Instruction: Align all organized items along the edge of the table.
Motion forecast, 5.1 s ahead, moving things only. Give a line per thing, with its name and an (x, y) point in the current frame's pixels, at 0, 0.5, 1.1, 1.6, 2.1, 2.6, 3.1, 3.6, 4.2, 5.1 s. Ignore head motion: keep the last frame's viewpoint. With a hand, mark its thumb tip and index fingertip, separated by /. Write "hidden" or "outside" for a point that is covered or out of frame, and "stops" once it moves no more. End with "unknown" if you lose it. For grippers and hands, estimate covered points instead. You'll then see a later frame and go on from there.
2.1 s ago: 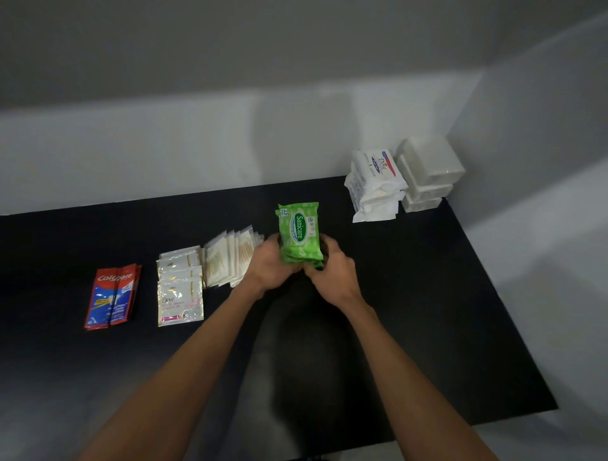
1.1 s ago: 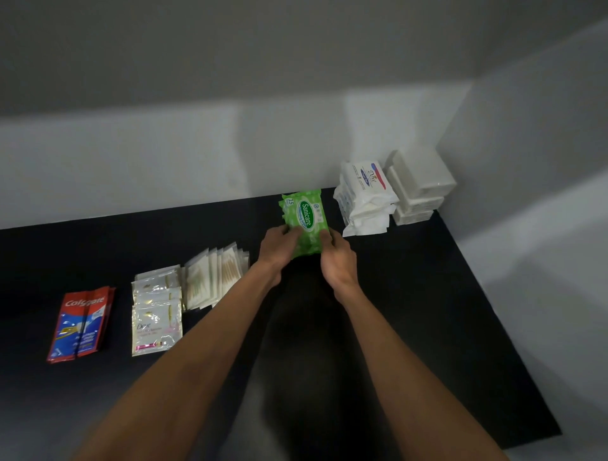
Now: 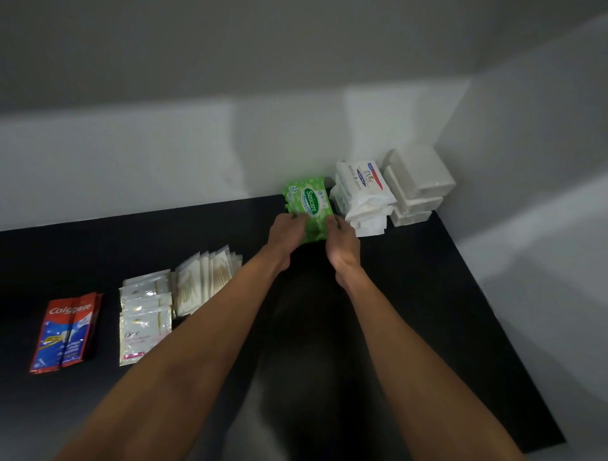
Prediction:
bunch of clear cotton swab packets: (203, 277) (203, 277) (218, 281) (204, 274) (223, 272) (250, 281) (253, 281) (252, 278) (252, 279) (259, 265)
left hand: (310, 219)/(314, 220) (302, 217)/(306, 227) (189, 270)/(195, 263) (165, 300)/(173, 283) (189, 293)/(166, 269) (232, 305)/(228, 265) (246, 302)/(238, 271) (236, 305)/(230, 269) (239, 307)/(219, 255) (247, 284)/(247, 270)
right hand: (333, 217)/(325, 214) (340, 226)/(340, 222) (243, 263)/(263, 266) (186, 288)/(232, 273) (209, 288)/(227, 269) (249, 307)/(263, 271) (257, 298)/(265, 271) (251, 310)/(264, 269) (251, 312)/(268, 269) (264, 280)/(271, 261)

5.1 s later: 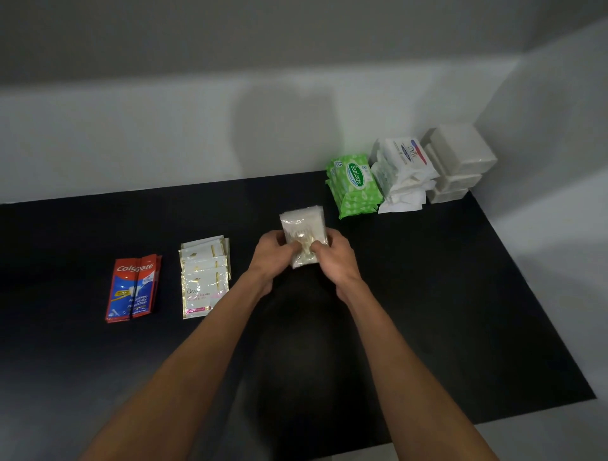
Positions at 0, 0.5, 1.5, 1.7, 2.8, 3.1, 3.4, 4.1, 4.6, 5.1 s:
bunch of clear cotton swab packets: (305, 235) (305, 233) (298, 200) (297, 196) (300, 194) (300, 192) (300, 192) (300, 198) stops
left hand: (299, 248)/(297, 237) (299, 237)/(300, 234) (289, 210)/(289, 200) (289, 203)/(291, 198) (292, 197)/(288, 183) (291, 200)/(291, 187) (291, 199)/(295, 190) (215, 245)/(209, 220) (194, 295)/(202, 235) (196, 297)/(207, 267)
right hand: (315, 245)/(319, 230) (325, 239)/(325, 231) (319, 206)/(315, 206) (320, 201)/(311, 206) (317, 195)/(313, 194) (320, 194)/(326, 188) (319, 195)/(328, 186) (240, 266)/(258, 249) (206, 298)/(228, 275) (208, 302)/(228, 270)

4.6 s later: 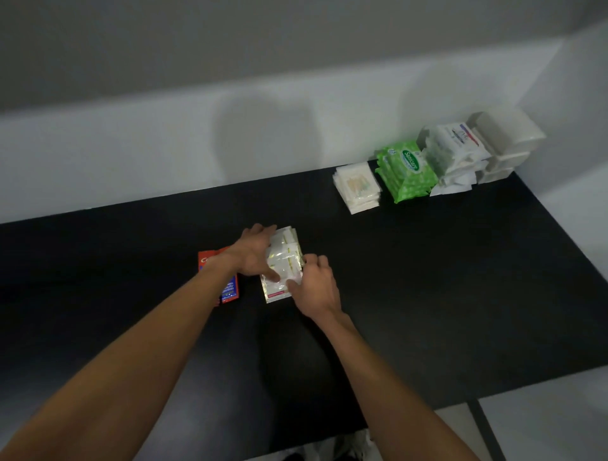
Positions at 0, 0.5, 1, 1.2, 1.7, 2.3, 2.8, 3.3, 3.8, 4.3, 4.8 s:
bunch of white Dove sachets: (283, 263) (289, 270) (293, 275) (295, 275) (298, 281) (307, 274) (307, 237) (309, 197) (306, 196) stops
left hand: (277, 279)/(273, 226) (283, 279)/(290, 252) (298, 290)/(280, 248) (289, 293)/(284, 255) (291, 297)/(301, 256) (295, 287)/(293, 261) (296, 244)/(293, 238) (301, 202)/(289, 201) (298, 204)/(286, 195) (298, 193)/(292, 182) (298, 194)/(292, 182)
right hand: (289, 281)/(304, 259) (294, 284)/(309, 253) (304, 283)/(309, 265) (304, 284)/(312, 261) (311, 295)/(307, 259) (317, 290)/(332, 252) (322, 244)/(322, 236) (322, 204)/(324, 197) (316, 204)/(326, 181) (311, 206)/(319, 183) (312, 202)/(320, 179)

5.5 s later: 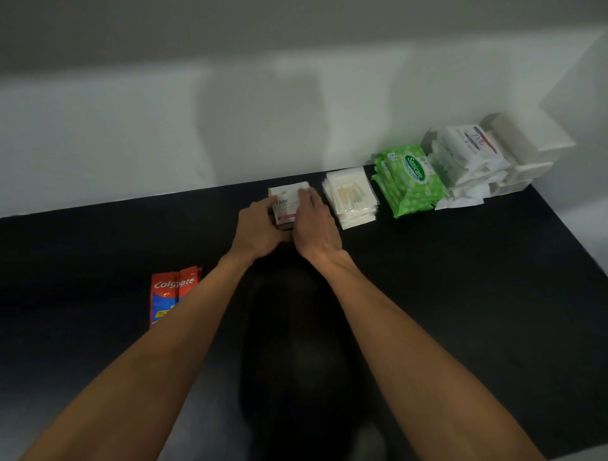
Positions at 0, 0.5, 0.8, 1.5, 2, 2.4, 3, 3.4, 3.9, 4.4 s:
bunch of red and blue Colgate sachets: (172, 297) (172, 297) (172, 297) (172, 297) (181, 303) (183, 299) (187, 296) (188, 295) stops
left hand: (296, 236)/(277, 199) (289, 223)/(278, 194) (291, 228)/(276, 194) (252, 225)/(246, 194) (139, 306)/(137, 286) (154, 324)/(138, 298) (158, 319)/(156, 289) (159, 324)/(153, 295) (165, 338)/(171, 296) (159, 330)/(157, 288)
right hand: (299, 222)/(305, 187) (300, 219)/(306, 189) (299, 219)/(305, 187) (282, 217)/(291, 195) (195, 303)/(208, 285) (168, 331)/(197, 295) (172, 332)/(189, 298) (173, 333)/(195, 298) (175, 336)/(191, 300) (177, 338)/(192, 301)

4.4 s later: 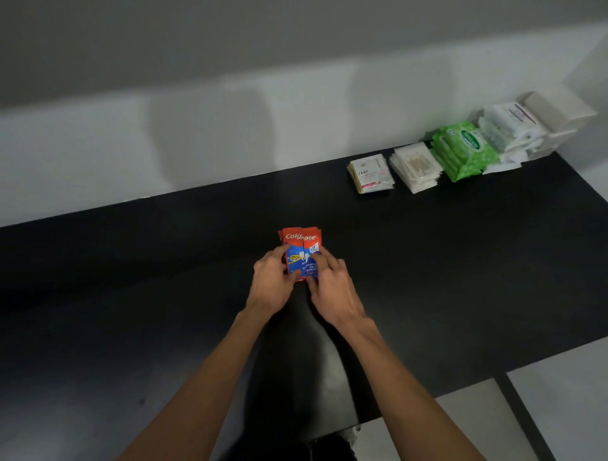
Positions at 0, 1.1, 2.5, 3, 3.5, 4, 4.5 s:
bunch of red and blue Colgate sachets: (302, 253) (317, 212) (321, 185) stops
left hand: (298, 273)/(288, 243) (324, 237)/(315, 218) (334, 207)/(320, 186) (336, 207)/(319, 177) (337, 207)/(322, 181) stops
right hand: (312, 278)/(316, 251) (333, 237)/(335, 210) (337, 210)/(334, 183) (328, 203)/(336, 179) (332, 208)/(339, 182) (337, 210)/(342, 185) (338, 210)/(343, 185)

